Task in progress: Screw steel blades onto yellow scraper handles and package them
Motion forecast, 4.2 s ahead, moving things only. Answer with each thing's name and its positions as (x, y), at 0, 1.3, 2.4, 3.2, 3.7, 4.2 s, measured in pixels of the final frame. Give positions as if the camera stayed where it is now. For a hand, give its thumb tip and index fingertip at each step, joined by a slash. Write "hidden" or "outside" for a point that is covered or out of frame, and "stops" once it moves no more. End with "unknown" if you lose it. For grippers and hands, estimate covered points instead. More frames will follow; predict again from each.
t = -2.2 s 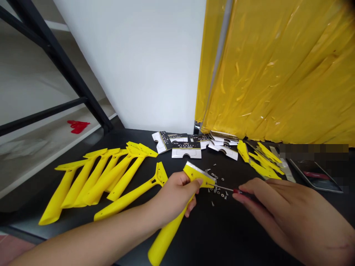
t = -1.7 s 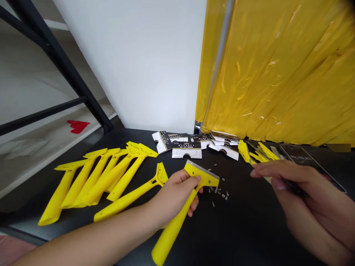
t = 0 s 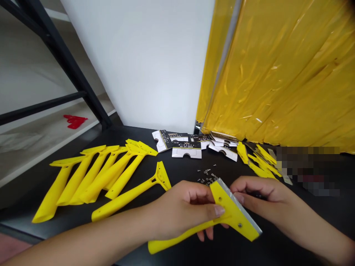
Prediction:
yellow scraper with steel blade: (202, 222) (188, 195) (193, 213) (193, 212) (192, 213) (192, 216)
red and black screwdriver: (256, 195) (252, 178) (242, 160) (246, 163) (248, 163) (260, 182)
small screw: hidden hidden (214, 165) (220, 171) (221, 171) (216, 182)
left hand: (230, 210)/(229, 218) (205, 167)/(201, 171) (215, 189)/(210, 192) (213, 187)/(209, 191) (213, 187)/(209, 191) (216, 187)/(208, 194)
right hand: (232, 196)/(229, 206) (251, 169)/(236, 169) (245, 155)/(242, 155) (249, 158)/(246, 159) (250, 159)/(248, 160) (268, 181)/(266, 175)

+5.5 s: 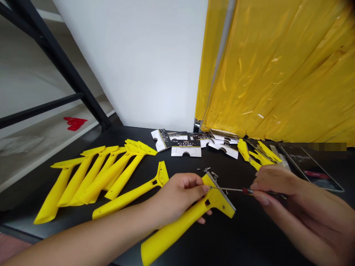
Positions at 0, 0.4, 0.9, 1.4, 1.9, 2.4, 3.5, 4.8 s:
yellow scraper with steel blade: (189, 217) (186, 212) (186, 211) stops
red and black screwdriver: (250, 191) (243, 189) (245, 192) (244, 196) (247, 194) (245, 193) (244, 195) (242, 192)
left hand: (214, 187)/(206, 194) (210, 178)/(204, 185) (210, 179)/(206, 188) (211, 178)/(204, 188) (210, 177)/(203, 186) (210, 177)/(203, 187) stops
right hand: (257, 197)/(250, 194) (251, 196)/(240, 193) (251, 197)/(243, 196) (247, 199)/(242, 196) (246, 200)/(241, 193) (245, 201)/(240, 190) (246, 201)/(244, 195) (245, 200)/(242, 200)

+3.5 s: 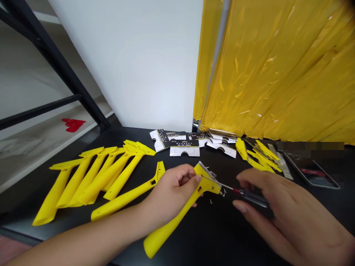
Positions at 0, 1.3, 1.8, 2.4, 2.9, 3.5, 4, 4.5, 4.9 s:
yellow scraper with steel blade: (183, 209) (183, 208) (183, 204) (196, 206) (218, 166) (219, 170) (223, 168) stops
red and black screwdriver: (241, 193) (239, 190) (233, 181) (252, 192) hidden hidden hidden hidden hidden
black and white cardboard sleeve: (176, 135) (176, 135) (176, 135) (176, 135) (176, 135) (176, 135) (176, 135) (179, 133) (181, 126)
left hand: (206, 176)/(200, 186) (205, 175)/(199, 185) (204, 172)/(196, 182) (211, 180)/(213, 184) (184, 154)/(185, 141) (181, 156)/(180, 139) (180, 147)/(174, 129) (181, 140)/(185, 128) (184, 132)/(186, 117)
right hand: (242, 199)/(241, 193) (241, 198)/(238, 198) (250, 197)/(232, 190) (227, 188)/(234, 207) (256, 155)/(249, 167) (252, 154)/(241, 162) (256, 152)/(245, 160) (259, 150)/(250, 161) (257, 151)/(248, 160)

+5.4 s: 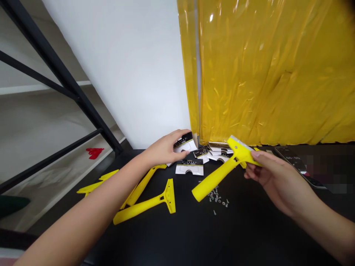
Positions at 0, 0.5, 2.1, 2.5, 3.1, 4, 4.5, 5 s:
yellow scraper with steel blade: (223, 171) (240, 151) (225, 167) (223, 166) (221, 174) (210, 198) (206, 213) (196, 204)
black and white cardboard sleeve: (185, 143) (201, 179) (190, 208) (195, 202) (207, 203) (213, 197) (219, 201) (224, 194)
left hand: (187, 154)/(191, 134) (194, 184)/(205, 174) (175, 206)/(191, 191) (179, 201)/(190, 182) (189, 202)/(192, 181) (196, 198)/(198, 173) (200, 197)/(204, 172) (213, 207)/(207, 209)
right hand: (252, 152)/(250, 160) (278, 140)/(275, 150) (251, 154)/(250, 162) (252, 151)/(249, 159) (240, 157)/(243, 167) (234, 165)/(234, 175) (224, 184)/(217, 193) (225, 179)/(219, 191)

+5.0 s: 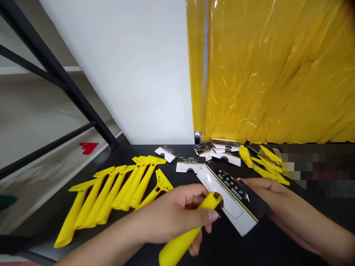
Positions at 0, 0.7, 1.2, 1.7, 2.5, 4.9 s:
yellow scraper with steel blade: (202, 211) (197, 202) (193, 207) (208, 196) (224, 201) outside
black and white cardboard sleeve: (232, 197) (223, 180) (217, 181) (198, 158) (202, 172) (349, 157)
yellow scraper handle: (150, 197) (150, 197) (150, 197) (150, 197) (150, 197) (143, 211)
left hand: (224, 216)/(216, 216) (217, 204)/(217, 200) (201, 174)/(205, 187) (186, 170)/(195, 172) (197, 175)/(198, 175) (161, 193)/(159, 197)
right hand: (237, 182)/(228, 194) (239, 177)/(241, 191) (242, 174)/(240, 198) (194, 231)/(201, 224) (219, 211)/(217, 205) unknown

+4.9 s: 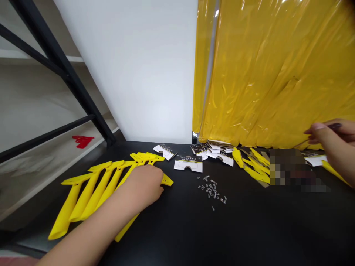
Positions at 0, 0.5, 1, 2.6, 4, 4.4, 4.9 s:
red and black screwdriver: hidden (265, 162) (266, 179) hidden (233, 193) (233, 209) hidden
yellow scraper handle: (143, 203) (177, 196) (178, 198) (182, 204) (188, 222) (187, 230) (183, 217)
yellow clamp plate: (258, 175) (258, 175) (257, 185) (266, 197) (266, 197) (266, 197) (254, 194)
steel blade: hidden hidden (250, 171) (254, 179) (221, 198) (219, 214) (213, 197)
left hand: (162, 187)/(159, 190) (194, 183)/(184, 173) (205, 182)/(200, 182) (209, 192)/(207, 189) (222, 201)/(219, 213) (225, 201)/(215, 231) (215, 187)/(208, 214)

